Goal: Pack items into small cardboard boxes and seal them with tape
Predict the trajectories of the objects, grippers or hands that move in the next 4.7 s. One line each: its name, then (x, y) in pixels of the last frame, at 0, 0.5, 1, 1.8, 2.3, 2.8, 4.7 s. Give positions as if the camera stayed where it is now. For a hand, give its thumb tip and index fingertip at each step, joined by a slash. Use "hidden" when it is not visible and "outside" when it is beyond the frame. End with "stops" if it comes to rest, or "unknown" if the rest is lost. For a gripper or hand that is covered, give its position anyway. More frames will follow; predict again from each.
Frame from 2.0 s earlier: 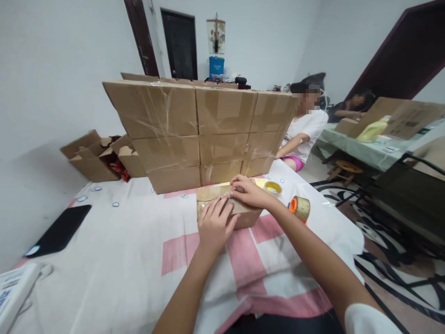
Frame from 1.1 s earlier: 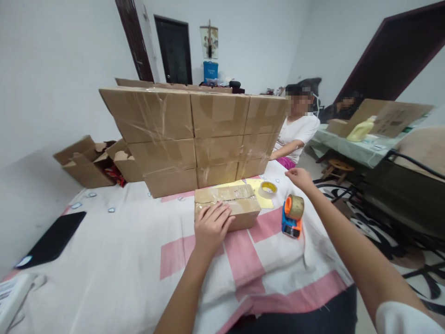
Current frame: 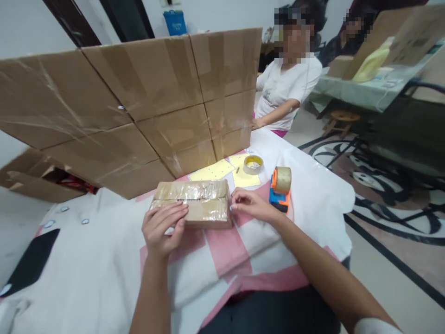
small taped cardboard box: (193, 204) (197, 205) (192, 208) (234, 156) (297, 128) (276, 127) hidden
red snack packet: (75, 183) (75, 183) (75, 183) (75, 183) hidden hidden (64, 176)
small white sticker: (232, 207) (230, 200) (220, 221) hidden hidden hidden hidden
left hand: (181, 215)/(187, 212) (182, 222)/(187, 213) (224, 231)/(205, 219) (270, 197)/(271, 189) unknown
right hand: (230, 205)/(232, 205) (227, 206)/(229, 203) (219, 222)/(223, 208) (270, 188)/(271, 172) (298, 154)/(311, 143) (303, 157)/(310, 156) (66, 188)/(69, 185)

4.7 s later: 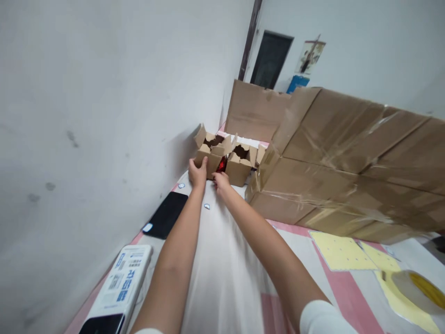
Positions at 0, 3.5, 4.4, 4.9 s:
small cardboard box with glossy flap: (210, 154) (358, 332) outside outside
red snack packet: (222, 165) (290, 285) (290, 285) hidden
left hand: (205, 157)/(199, 158) (321, 295)/(294, 264) outside outside/(368, 322)
right hand: (211, 172)/(213, 171) outside outside outside

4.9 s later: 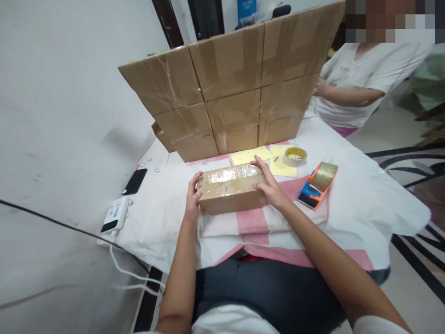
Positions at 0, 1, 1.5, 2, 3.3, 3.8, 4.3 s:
small cardboard box with glossy flap: (230, 188) (231, 188) (222, 179) (224, 174) stops
orange and blue tape dispenser: (317, 186) (317, 188) (296, 175) (286, 179) (293, 180) stops
strip of clear tape: hidden hidden hidden hidden hidden (210, 209) (199, 215)
left hand: (199, 190)/(201, 175) (224, 196)/(225, 184) (225, 187)/(221, 179) (283, 193)/(275, 194) (202, 218)/(200, 211) (212, 217)/(206, 190) (204, 223)/(197, 196)
right hand: (254, 184)/(253, 155) (324, 178)/(326, 185) (295, 170)/(300, 176) (303, 167)/(299, 183) (306, 165)/(304, 174) (216, 229)/(219, 198) (200, 221)/(197, 210)

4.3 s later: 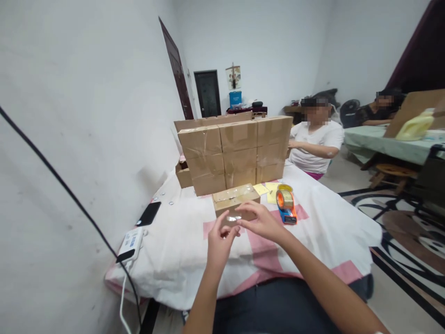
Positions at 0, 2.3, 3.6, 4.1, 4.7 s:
small cardboard box with glossy flap: (236, 200) (240, 213) (237, 205) (235, 205) (228, 205)
small white sticker: hidden hidden (263, 206) (262, 209) (253, 212)
left hand: (238, 224)/(227, 210) (234, 218)/(245, 211) (241, 213)/(243, 204) (238, 211)/(240, 204) (253, 218)/(245, 208)
right hand: (239, 220)/(235, 213) (281, 181)/(280, 181) (265, 208)/(262, 206) (265, 215)/(261, 208) (256, 215)/(255, 203)

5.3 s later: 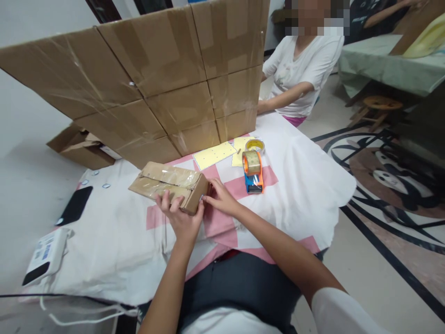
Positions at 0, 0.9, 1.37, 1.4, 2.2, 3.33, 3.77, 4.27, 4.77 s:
small cardboard box with glossy flap: (170, 186) (171, 181) (261, 101) (271, 97) (278, 110) hidden hidden hidden hidden
small cardboard box with torn flaps: (73, 147) hidden hidden hidden hidden (86, 145) (88, 140) (86, 140) (95, 137)
left hand: (201, 202)/(185, 198) (203, 201)/(186, 190) (281, 145)/(276, 125) (289, 139)/(285, 119) (269, 121)/(268, 116) (101, 156)/(66, 156) (101, 156)/(88, 152) (97, 155)/(99, 154) (95, 148)/(85, 151)
right hand: (202, 198)/(202, 182) (201, 199)/(205, 181) (284, 143)/(298, 126) (291, 139)/(306, 122) (291, 125)/(296, 124) (101, 155)/(112, 140) unknown

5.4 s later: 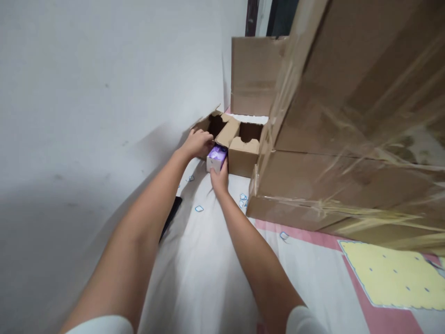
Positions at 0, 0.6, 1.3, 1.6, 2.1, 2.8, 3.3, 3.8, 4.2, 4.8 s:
small cardboard box with torn flaps: (212, 132) (138, 254) outside hidden outside outside hidden hidden hidden outside
purple tissue pack: (217, 158) hidden hidden hidden hidden outside hidden hidden hidden hidden
left hand: (209, 146)/(210, 145) outside unknown

